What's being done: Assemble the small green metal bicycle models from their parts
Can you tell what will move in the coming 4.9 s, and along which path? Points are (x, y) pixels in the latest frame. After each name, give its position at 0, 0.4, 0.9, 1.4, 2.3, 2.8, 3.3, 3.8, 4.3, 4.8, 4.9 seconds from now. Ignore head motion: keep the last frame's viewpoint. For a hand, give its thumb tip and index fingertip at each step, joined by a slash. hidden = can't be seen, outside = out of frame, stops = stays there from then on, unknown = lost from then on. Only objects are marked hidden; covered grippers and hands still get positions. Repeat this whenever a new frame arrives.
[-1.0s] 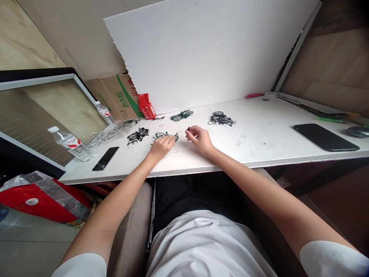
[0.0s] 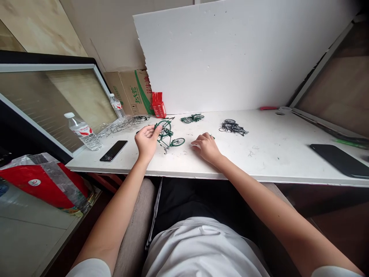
green metal bicycle model: (167, 135) (175, 142) (177, 145) (181, 145) (188, 149) (189, 150) stops
left hand: (162, 126)/(156, 126) (167, 128)/(164, 130) (170, 130)/(167, 131) (173, 131)/(171, 134) (181, 136)/(180, 137) stops
right hand: (194, 146)/(192, 144) (192, 147)/(192, 149) (192, 146)/(192, 149) (191, 132)/(188, 130) (188, 137)/(185, 137) stops

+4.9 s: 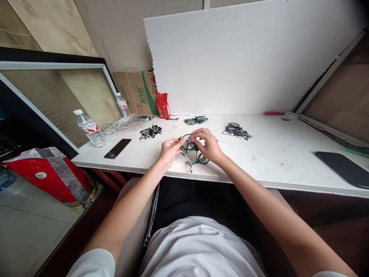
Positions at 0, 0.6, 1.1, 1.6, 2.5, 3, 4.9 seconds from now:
green metal bicycle model: (193, 152) (194, 153) (194, 152) (185, 145) (172, 138) (174, 141) (170, 140)
left hand: (187, 138)/(185, 140) (187, 138)/(185, 141) (187, 139)/(185, 140) (176, 132)/(175, 134) (163, 126)/(162, 129) (166, 128)/(164, 130) (160, 126)/(159, 128)
right hand: (192, 139)/(189, 139) (192, 139)/(189, 139) (196, 134)/(195, 130) (203, 143)/(200, 145) (193, 148)/(194, 150) (195, 152)/(195, 155) unknown

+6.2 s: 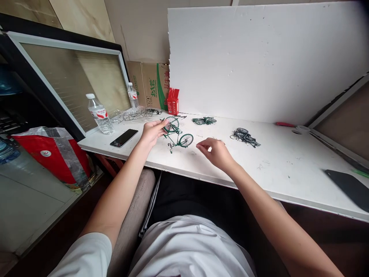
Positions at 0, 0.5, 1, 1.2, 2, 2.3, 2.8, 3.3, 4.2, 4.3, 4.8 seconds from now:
green metal bicycle model: (176, 135) (177, 136) (182, 143) (184, 147) (198, 164) stops
left hand: (170, 119)/(168, 122) (172, 120)/(169, 123) (178, 125)/(176, 127) (183, 129)/(180, 131) (197, 144)/(195, 147) (198, 145)/(195, 147) stops
right hand: (199, 147)/(197, 150) (198, 153)/(199, 156) (201, 153)/(202, 155) (207, 151)/(205, 153) (198, 144)/(199, 147) (197, 145)/(198, 147) (209, 140)/(208, 147) (205, 139)/(203, 143) (200, 145)/(200, 145) (199, 146)/(199, 147) (197, 148)/(197, 150)

